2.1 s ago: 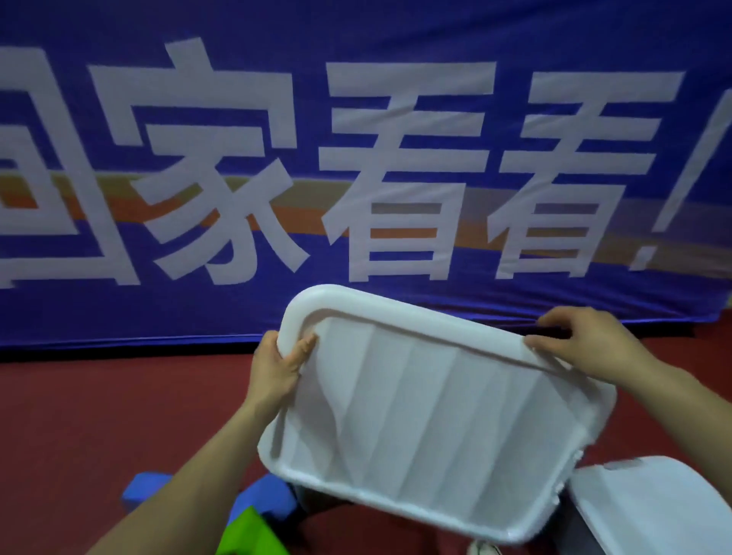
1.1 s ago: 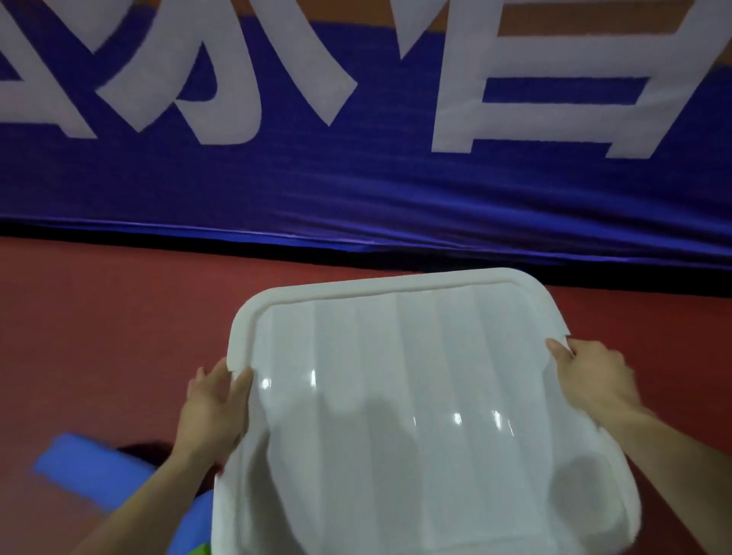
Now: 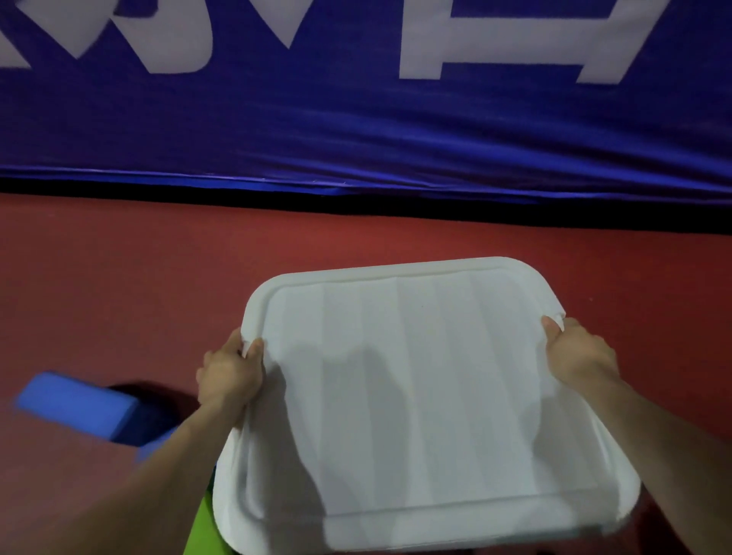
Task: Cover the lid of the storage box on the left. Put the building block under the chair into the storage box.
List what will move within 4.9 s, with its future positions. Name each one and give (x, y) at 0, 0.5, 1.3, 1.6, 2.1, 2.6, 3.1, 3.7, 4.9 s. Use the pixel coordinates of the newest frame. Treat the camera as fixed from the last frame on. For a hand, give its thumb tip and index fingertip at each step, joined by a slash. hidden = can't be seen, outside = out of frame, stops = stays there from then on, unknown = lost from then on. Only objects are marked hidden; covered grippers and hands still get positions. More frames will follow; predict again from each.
white plastic box lid: (414, 395) (449, 471) (454, 472) (453, 474) (456, 485) stops
left hand: (253, 340)/(250, 356) (280, 394)/(260, 391) (297, 389)/(262, 424) (277, 394)/(262, 400) (319, 407)/(267, 382) outside unknown
right hand: (550, 317)/(564, 322) (601, 399)/(620, 403) (605, 400)/(638, 424) (614, 412)/(632, 423) (578, 407)/(623, 387) outside unknown

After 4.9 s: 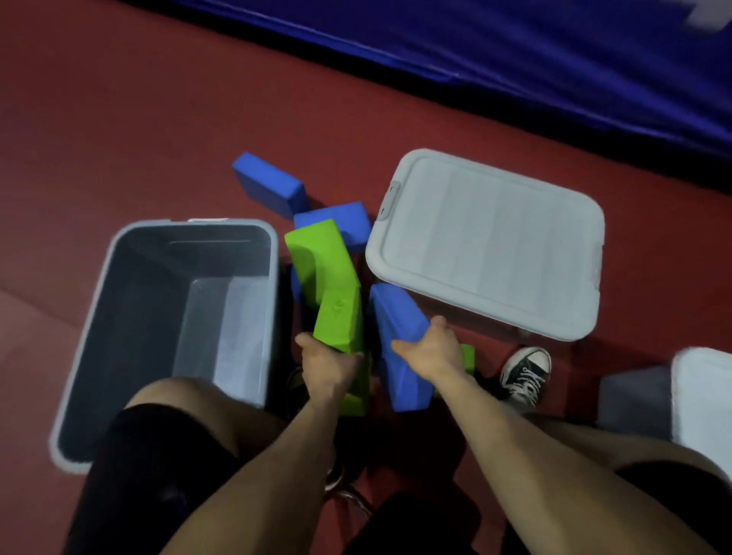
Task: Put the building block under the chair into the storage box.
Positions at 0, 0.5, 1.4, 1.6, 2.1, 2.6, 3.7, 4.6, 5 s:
green foam block: (341, 338) (373, 348) (278, 248) (221, 283) (150, 351) (204, 424) (201, 405) stops
blue foam block: (400, 346) (416, 332) (327, 224) (257, 236) (187, 307) (231, 389) (227, 377) (202, 376) (202, 376)
blue foam block: (296, 284) (296, 284) (296, 284) (296, 284) (296, 284) (296, 284) (296, 284) (296, 284) (316, 279)
left hand: (363, 352)/(318, 344) (356, 300)/(354, 322) (273, 271)/(267, 257) (179, 248)/(209, 254) (106, 330)/(115, 330) (185, 404)/(186, 416) (199, 365)/(155, 348) (325, 288)/(304, 292) (319, 289)/(311, 303)
right hand: (391, 343)/(429, 332) (386, 331)/(431, 297) (256, 161)/(310, 206) (197, 237)/(230, 186) (131, 295)/(149, 264) (187, 373)/(200, 357) (194, 338)/(218, 307) (343, 284)/(362, 287) (335, 279)/(355, 286)

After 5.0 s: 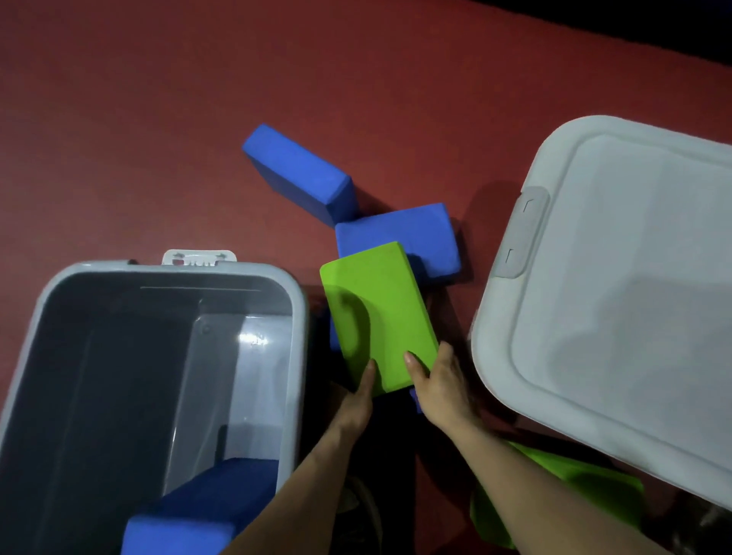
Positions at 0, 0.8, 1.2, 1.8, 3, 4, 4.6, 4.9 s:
green foam block: (379, 316) (404, 406) outside hidden outside outside outside outside
blue foam block: (372, 372) (424, 515) outside hidden hidden outside outside outside
left hand: (375, 364)/(360, 373) (409, 473)/(378, 467) outside unknown
right hand: (403, 354)/(432, 354) (434, 455)/(453, 438) outside unknown

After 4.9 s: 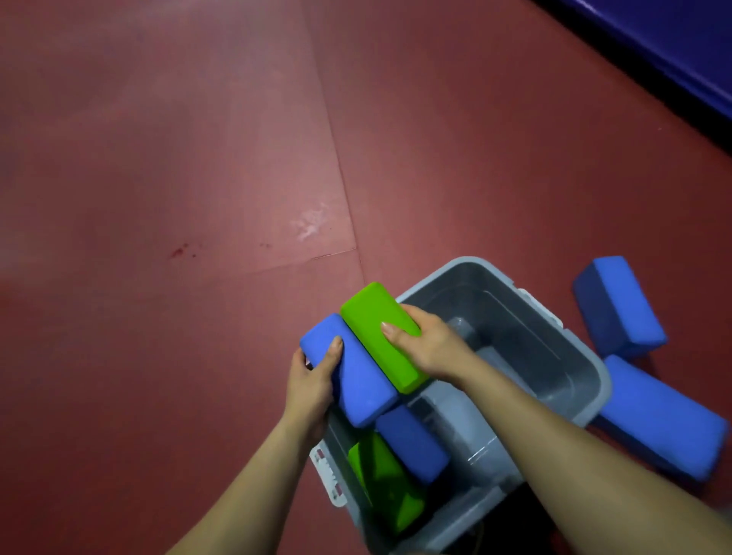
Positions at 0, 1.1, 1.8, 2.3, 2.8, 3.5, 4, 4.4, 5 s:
green foam block: (387, 336) (361, 345) (358, 351) (358, 343) (368, 332) (377, 344) (374, 360) (365, 357) (383, 375)
blue foam block: (350, 371) (320, 383) (330, 395) (331, 388) (327, 384) (323, 380) (330, 384) (343, 394) (347, 381)
left hand: (345, 340)/(333, 338) (300, 352)/(301, 356) (317, 366)/(304, 369) (318, 357)/(311, 364) (315, 349)/(310, 355) (305, 351)/(301, 354) (321, 353)/(315, 359) (334, 373)/(317, 375) (340, 356)/(325, 377)
right hand: (377, 323)/(382, 314) (351, 332)/(356, 326) (350, 338)/(350, 334) (351, 322)/(351, 327) (360, 307)/(361, 315) (395, 334)/(392, 315) (375, 348)/(372, 338) (361, 351)/(365, 343) (383, 376)/(393, 357)

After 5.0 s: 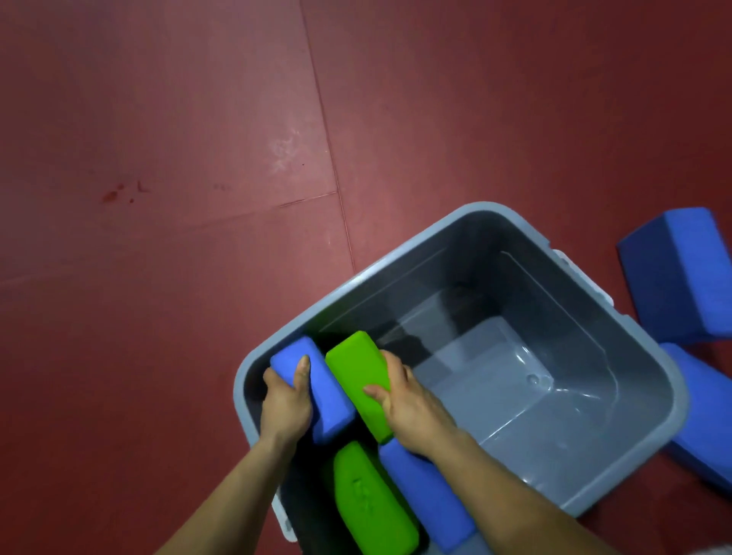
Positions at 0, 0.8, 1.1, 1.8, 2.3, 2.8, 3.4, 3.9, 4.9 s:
blue foam block: (315, 387) (326, 398) (310, 394) stops
blue foam block: (677, 275) (677, 275) (677, 275) (677, 275) (677, 275) (677, 275) (689, 267) (706, 283) outside
blue foam block: (702, 412) (702, 412) (702, 412) (702, 412) (702, 412) (702, 412) (704, 415) outside outside
left hand: (303, 356)/(286, 380) (319, 392)/(288, 384) (330, 413)/(329, 381) unknown
right hand: (363, 386)/(379, 354) (367, 397)/(402, 365) (431, 469)/(480, 406) unknown

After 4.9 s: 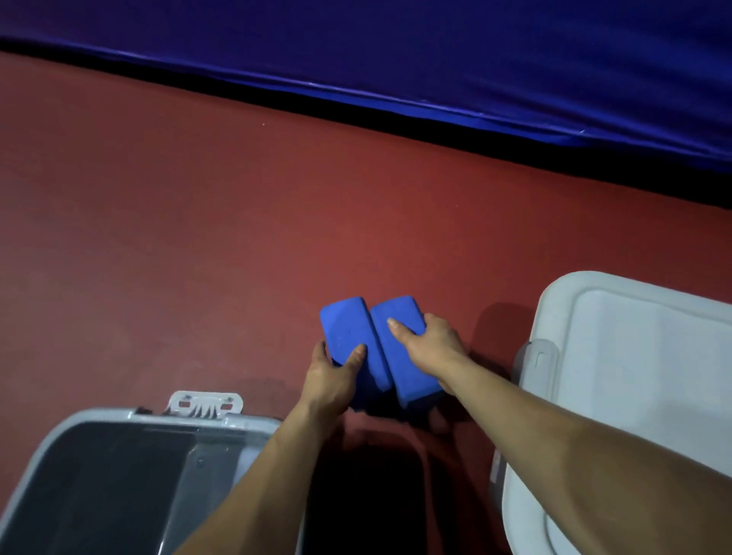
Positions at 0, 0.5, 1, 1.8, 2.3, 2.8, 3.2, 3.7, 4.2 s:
blue foam block: (355, 347) (171, 477) outside outside outside outside stops
blue foam block: (407, 349) (297, 443) outside outside outside outside outside outside outside
left hand: (363, 346)/(346, 343) (86, 487)/(151, 485) unknown
right hand: (385, 317)/(409, 325) (195, 417)/(290, 382) unknown

